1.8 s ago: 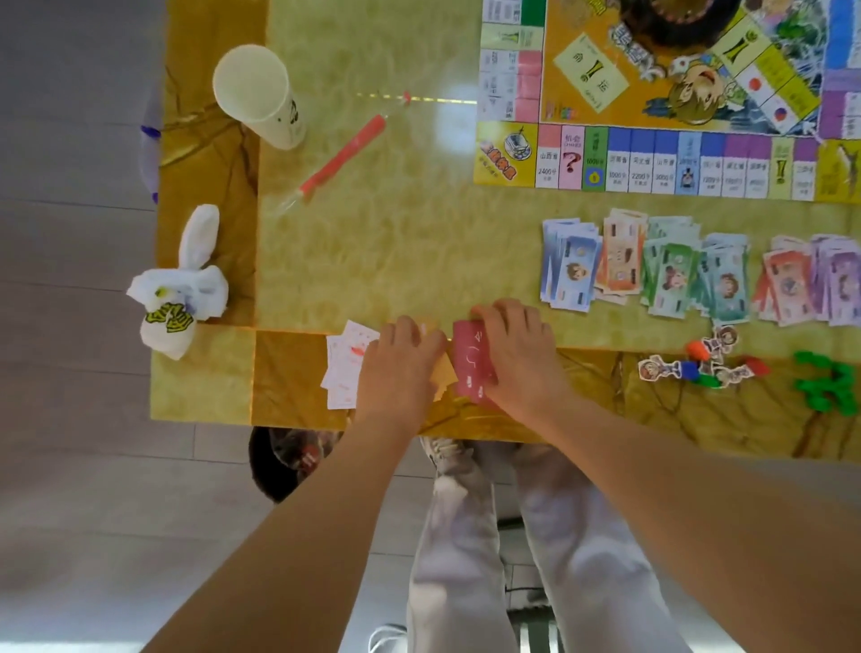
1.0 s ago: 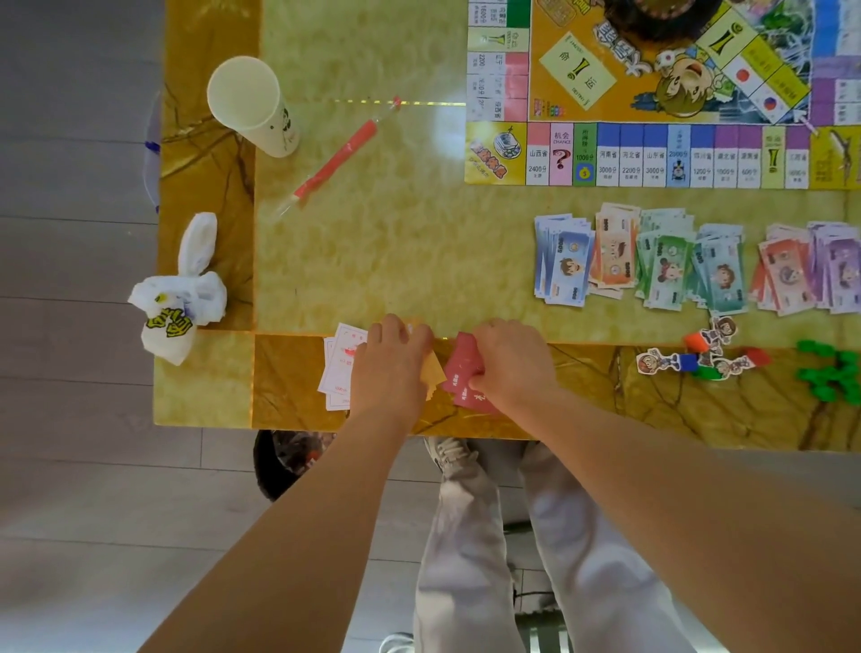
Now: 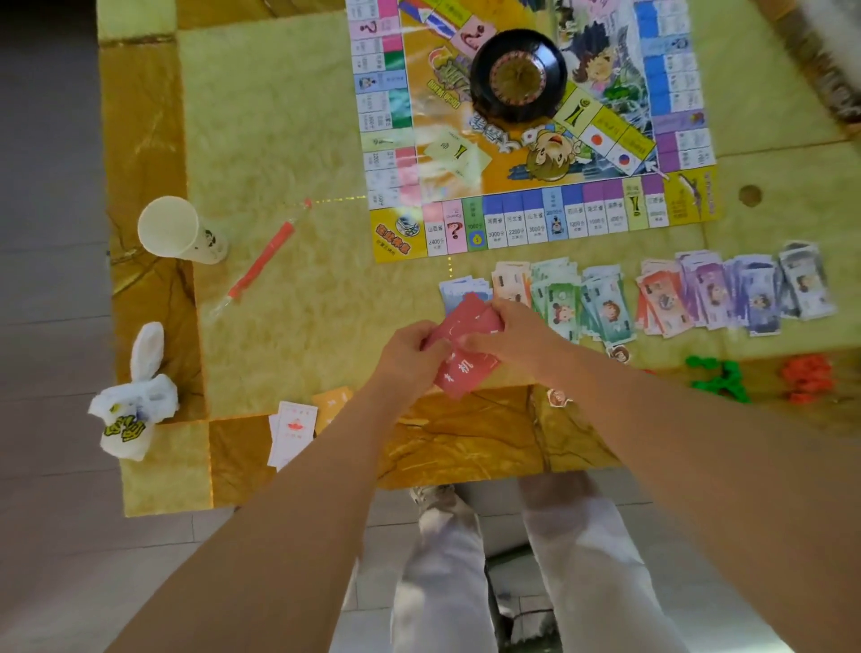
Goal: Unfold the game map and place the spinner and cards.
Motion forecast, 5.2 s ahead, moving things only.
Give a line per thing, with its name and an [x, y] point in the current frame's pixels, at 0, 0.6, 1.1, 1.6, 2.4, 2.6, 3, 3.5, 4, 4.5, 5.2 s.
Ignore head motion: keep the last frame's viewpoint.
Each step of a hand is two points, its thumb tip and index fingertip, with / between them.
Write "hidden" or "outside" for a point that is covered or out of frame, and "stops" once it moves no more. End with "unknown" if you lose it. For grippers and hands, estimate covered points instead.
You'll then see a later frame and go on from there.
red card stack: [465, 346] [613, 200] [611, 167] [590, 118] [619, 25] [618, 26] [613, 4] outside stops
left hand: [445, 345]/[451, 344] [607, 193]/[581, 203] [564, 129]/[600, 126] [559, 82]/[579, 82] [603, 4]/[617, 9] [599, 7]/[612, 7] outside [561, 1]/outside [565, 0]/outside [502, 106]/[501, 124] [398, 300]/[400, 284]
right hand: [453, 342]/[466, 320] [637, 202]/[624, 180] [621, 166]/[621, 153] [596, 97]/[587, 100] [633, 20]/[624, 13] [637, 14]/[621, 26] [631, 20]/[634, 2] [604, 8]/outside [603, 18]/outside [552, 146]/[560, 158] [452, 263]/[439, 254]

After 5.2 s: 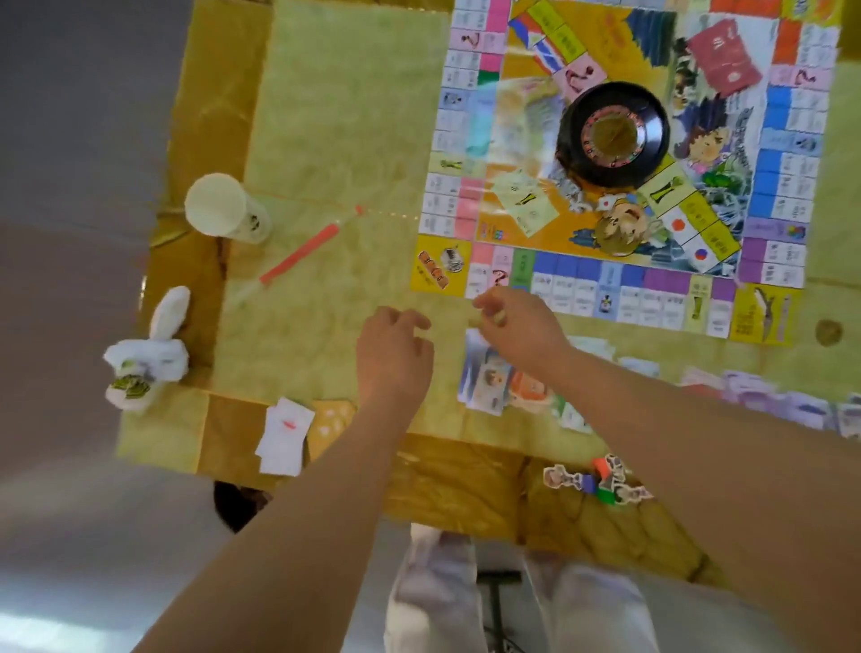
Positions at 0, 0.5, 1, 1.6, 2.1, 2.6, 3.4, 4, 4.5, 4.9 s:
orange card stack: [330, 425] [314, 450] [316, 447] [319, 447] [409, 395] [516, 309] [605, 288] [527, 205] [519, 193] [515, 191]
left hand: [417, 340]/[425, 322] [296, 442]/[294, 429] [293, 444]/[290, 434] [292, 441]/[291, 431] [408, 373]/[404, 370] [533, 301]/[510, 317] [572, 281]/[572, 284] [496, 195]/[489, 197] [495, 199]/[512, 186] [488, 216]/[497, 197]
right hand: [483, 318]/[473, 302] [340, 442]/[344, 391] [341, 450]/[347, 405] [339, 448]/[341, 426] [394, 414]/[414, 362] [512, 355]/[503, 346] [615, 296]/[607, 277] [551, 229]/[541, 224] [546, 213]/[553, 194] [531, 233]/[522, 207]

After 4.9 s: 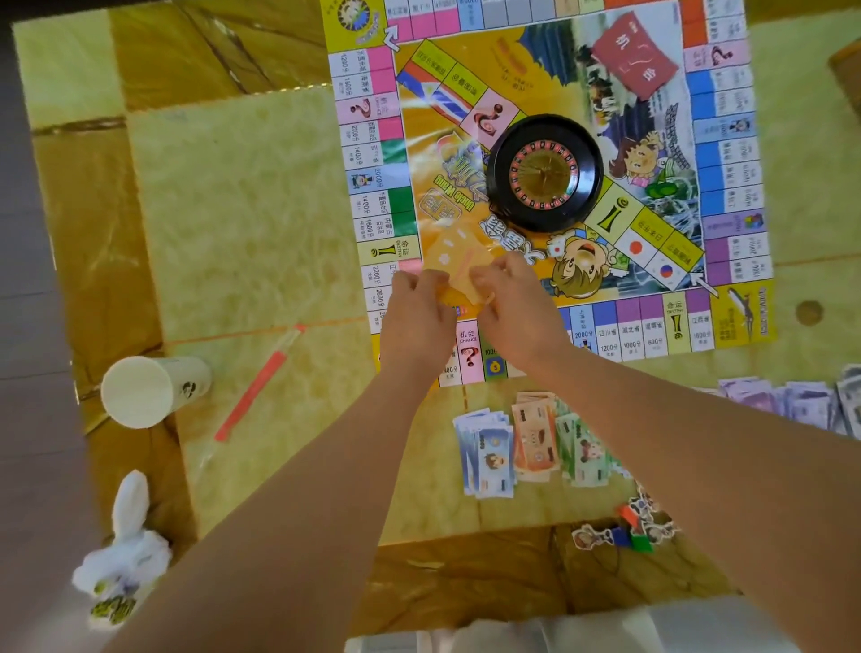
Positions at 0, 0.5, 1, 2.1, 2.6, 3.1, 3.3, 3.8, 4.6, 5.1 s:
white card stack: [294, 590] [294, 590] [297, 574] [309, 572] [348, 531] [382, 505] [380, 493] [468, 435] [581, 301] [522, 197]
left hand: [440, 301]/[443, 273] [343, 507]/[335, 475] [332, 580]/[260, 586] [325, 582]/[284, 572] [331, 550]/[312, 535] [359, 535]/[361, 513] [352, 521]/[358, 512] [451, 471]/[464, 453] [569, 332]/[569, 321] [501, 226]/[506, 223]
right hand: [491, 304]/[472, 276] [394, 506]/[388, 496] [384, 514]/[384, 498] [311, 583]/[304, 538] [363, 526]/[363, 522] [405, 504]/[391, 484] [394, 491]/[394, 477] [484, 427]/[480, 422] [613, 282]/[610, 297] [583, 170]/[570, 169]

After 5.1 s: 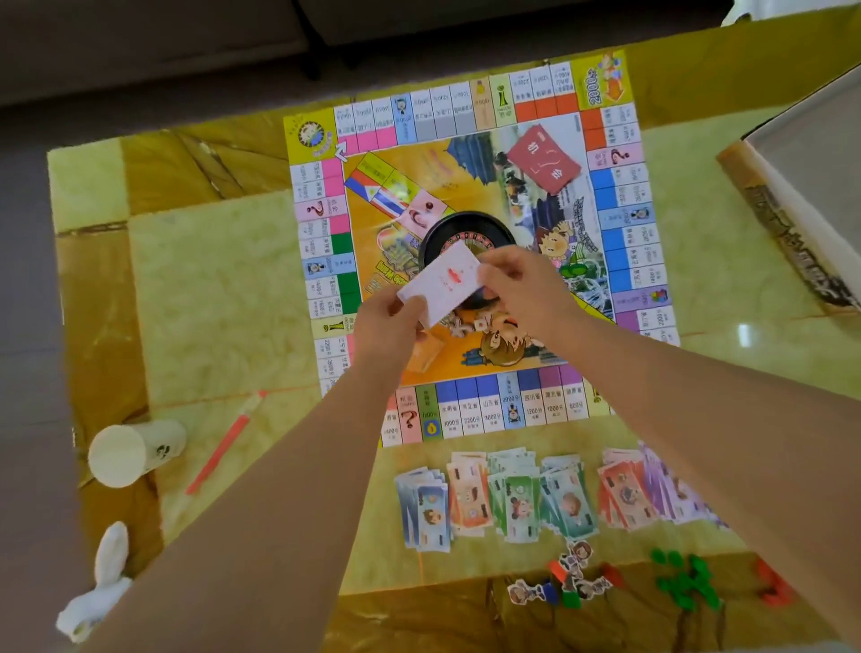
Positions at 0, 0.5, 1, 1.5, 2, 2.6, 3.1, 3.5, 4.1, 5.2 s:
white card stack: [441, 283] [413, 205] [418, 208] [420, 197] [412, 193] stops
blue play money stack: [424, 509] [424, 509] [424, 509] [424, 509] [424, 509] [424, 509] [431, 502] [425, 498] [395, 510] [396, 522]
left hand: [418, 310]/[424, 307] [395, 220]/[400, 219] [399, 215]/[377, 213] [406, 221]/[394, 201] [419, 361]/[424, 360] [429, 514]/[407, 457] [409, 512]/[403, 461] [427, 500]/[406, 477] [391, 507]/[349, 476] [528, 585]/[530, 583]
right hand: [480, 266]/[473, 264] [518, 197]/[503, 203] [515, 204]/[504, 203] [538, 222]/[526, 214] [507, 343]/[506, 354] [448, 520]/[433, 506] [451, 511]/[432, 495] [451, 512]/[433, 493] [469, 526]/[456, 522] [597, 588]/[614, 574]

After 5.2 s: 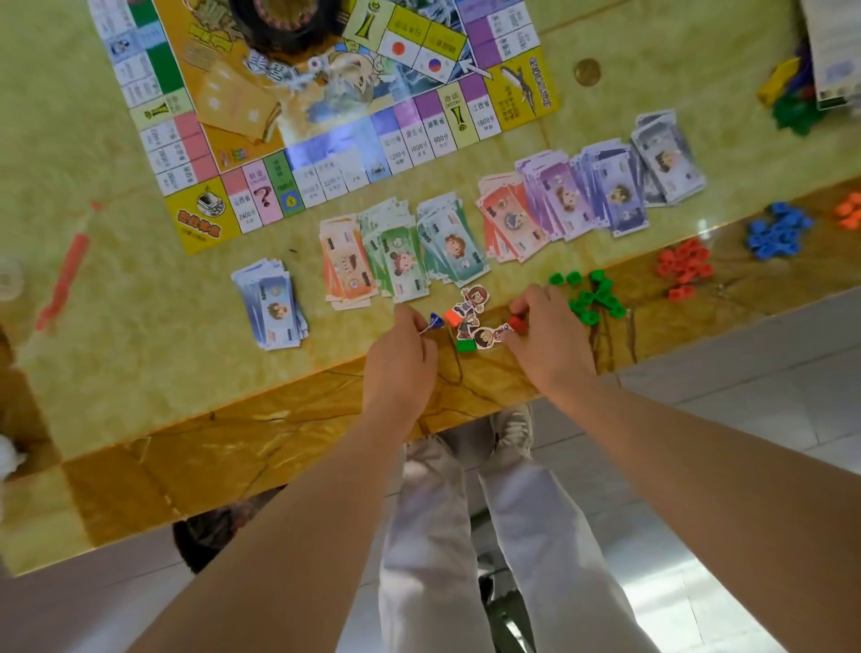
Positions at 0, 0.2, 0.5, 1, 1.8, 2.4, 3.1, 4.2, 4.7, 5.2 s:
character token with blue base: [428, 326] [446, 319] [442, 326] [415, 341] [396, 316] [400, 185] outside outside outside outside
character token with green base: [465, 335] [469, 331] [461, 330] [441, 341] [406, 319] [407, 198] [383, 2] outside outside outside
character token with orange base: [467, 304] [467, 304] [467, 304] [460, 295] [462, 314] [458, 183] outside outside outside outside
character token with red base: [498, 334] [507, 333] [507, 338] [477, 296] [469, 306] [472, 182] outside outside outside outside
left hand: [422, 332]/[423, 327] [483, 332]/[440, 324] [462, 333]/[434, 324] [439, 345]/[421, 341] [414, 329]/[421, 333] [438, 189]/[429, 211] outside/[399, 4] outside outside outside
right hand: [501, 327]/[514, 306] [513, 324]/[517, 305] [506, 339]/[511, 325] [472, 306]/[458, 283] [458, 321]/[456, 300] [455, 207]/[449, 183] outside outside outside outside

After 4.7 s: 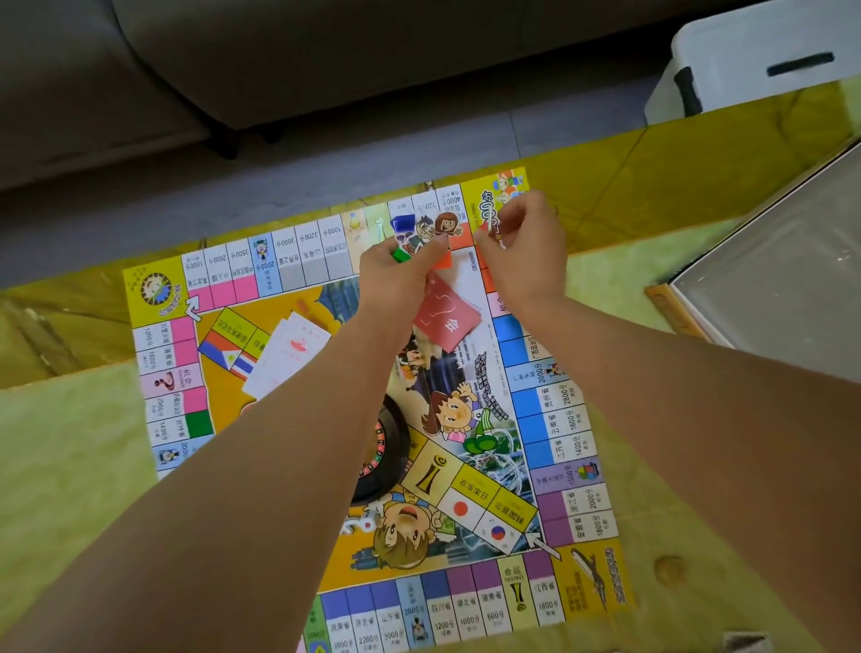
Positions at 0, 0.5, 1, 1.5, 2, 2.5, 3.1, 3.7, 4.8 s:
character token with blue base: [405, 230] [418, 231] [422, 196] [421, 210] [424, 201] [449, 188] [438, 186] [455, 201] [538, 263]
character token with green base: [414, 240] [427, 241] [434, 207] [432, 219] [444, 218] [471, 191] [524, 180] [509, 193] [517, 198]
character token with orange base: [445, 236] [459, 240] [515, 181] [486, 195] [489, 204] stops
left hand: [445, 238]/[432, 257] [460, 237]/[446, 253] [469, 203]/[457, 225] [463, 217]/[452, 232] [438, 222]/[450, 234] [466, 208]/[480, 211] [428, 209]/[460, 206] [440, 207]/[453, 213] [533, 261]/[534, 271]
right hand: [479, 231]/[501, 218] [492, 237]/[509, 209] [521, 164]/[536, 176] [482, 195]/[499, 193] [486, 191]/[497, 194] [496, 163]/[501, 175] [539, 170]/[549, 172] [511, 174]/[520, 180] [541, 273]/[543, 255]

